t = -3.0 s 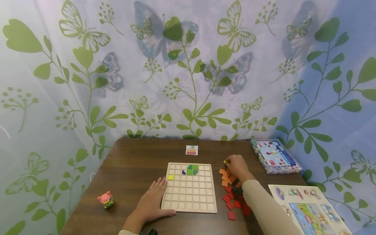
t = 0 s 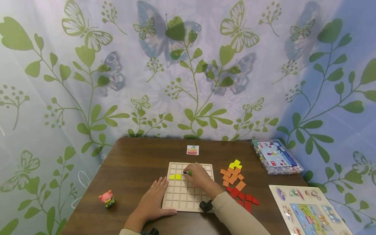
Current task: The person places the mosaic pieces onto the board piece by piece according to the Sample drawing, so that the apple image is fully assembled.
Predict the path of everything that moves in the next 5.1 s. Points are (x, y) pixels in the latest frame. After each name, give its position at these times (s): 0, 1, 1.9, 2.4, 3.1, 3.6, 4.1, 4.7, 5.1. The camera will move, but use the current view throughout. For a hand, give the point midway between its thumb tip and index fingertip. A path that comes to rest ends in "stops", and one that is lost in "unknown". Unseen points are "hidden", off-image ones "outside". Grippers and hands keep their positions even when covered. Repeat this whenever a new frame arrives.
yellow square tile: (231, 166) hidden (228, 165) (215, 166) (186, 177) stops
right hand: (187, 174) (229, 168) (230, 165) (215, 167) (186, 179) (184, 178) (186, 178) (208, 165) (226, 158)

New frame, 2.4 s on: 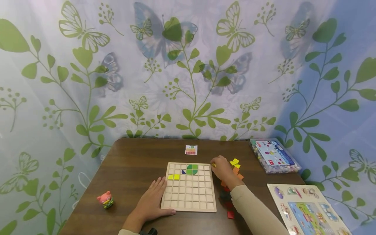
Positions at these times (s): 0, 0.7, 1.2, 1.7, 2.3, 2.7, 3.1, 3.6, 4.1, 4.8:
yellow square tile: (213, 165) (184, 177) stops
right hand: (213, 166) (184, 179) (183, 178) (185, 177) (206, 165) (224, 158) (234, 161) (234, 164) stops

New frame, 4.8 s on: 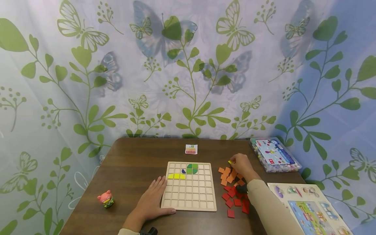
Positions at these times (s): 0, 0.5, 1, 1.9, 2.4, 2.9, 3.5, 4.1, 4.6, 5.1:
yellow square tile: (230, 163) (218, 163) (199, 171) (189, 176) stops
yellow square tile: (237, 159) (237, 159) (237, 159) (237, 159) (237, 159) (237, 159) (237, 159) (237, 158) (236, 158) (226, 158)
right hand: (234, 163) (221, 164) (202, 172) (192, 178) (192, 178) (191, 178) (207, 165) (238, 157) (240, 160) (229, 161)

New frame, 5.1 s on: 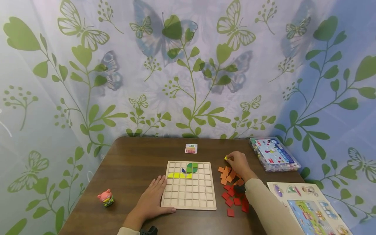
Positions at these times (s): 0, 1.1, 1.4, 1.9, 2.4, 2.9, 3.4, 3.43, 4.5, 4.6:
yellow square tile: (226, 158) (195, 175) stops
yellow square tile: (236, 165) (236, 165) (236, 165) (236, 165) (236, 164) (236, 164) (236, 163) (236, 163) (205, 175) (204, 175)
right hand: (229, 160) (198, 178) (198, 178) (206, 171) (230, 163) (239, 165) (238, 164) (238, 164) (207, 173) (206, 174)

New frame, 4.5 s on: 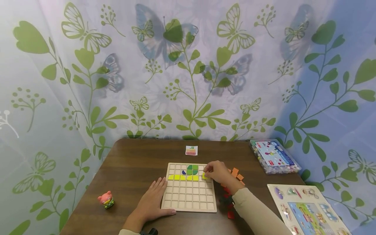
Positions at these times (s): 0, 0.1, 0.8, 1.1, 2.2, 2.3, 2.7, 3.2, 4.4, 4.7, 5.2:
orange square tile: hidden hidden hidden hidden (221, 171) (221, 172) (220, 171) (200, 173) (170, 183) stops
right hand: (207, 175) (206, 175) (203, 178) (203, 177) (221, 171) (221, 172) (221, 173) (201, 176) (172, 185) (179, 183) (209, 172)

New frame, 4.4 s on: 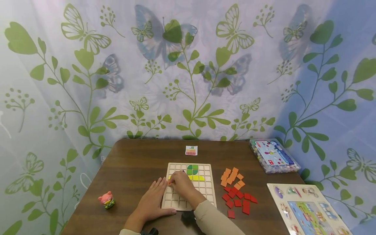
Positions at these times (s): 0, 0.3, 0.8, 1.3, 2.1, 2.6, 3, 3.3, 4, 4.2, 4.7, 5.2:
orange square tile: (228, 170) (228, 170) (228, 170) (228, 170) (223, 169) (206, 171) (188, 179) (178, 182) stops
right hand: (172, 185) (180, 183) (209, 171) (229, 171) (226, 171) (208, 174) (190, 181) (181, 185) (179, 185) (179, 186) (201, 176) (236, 169)

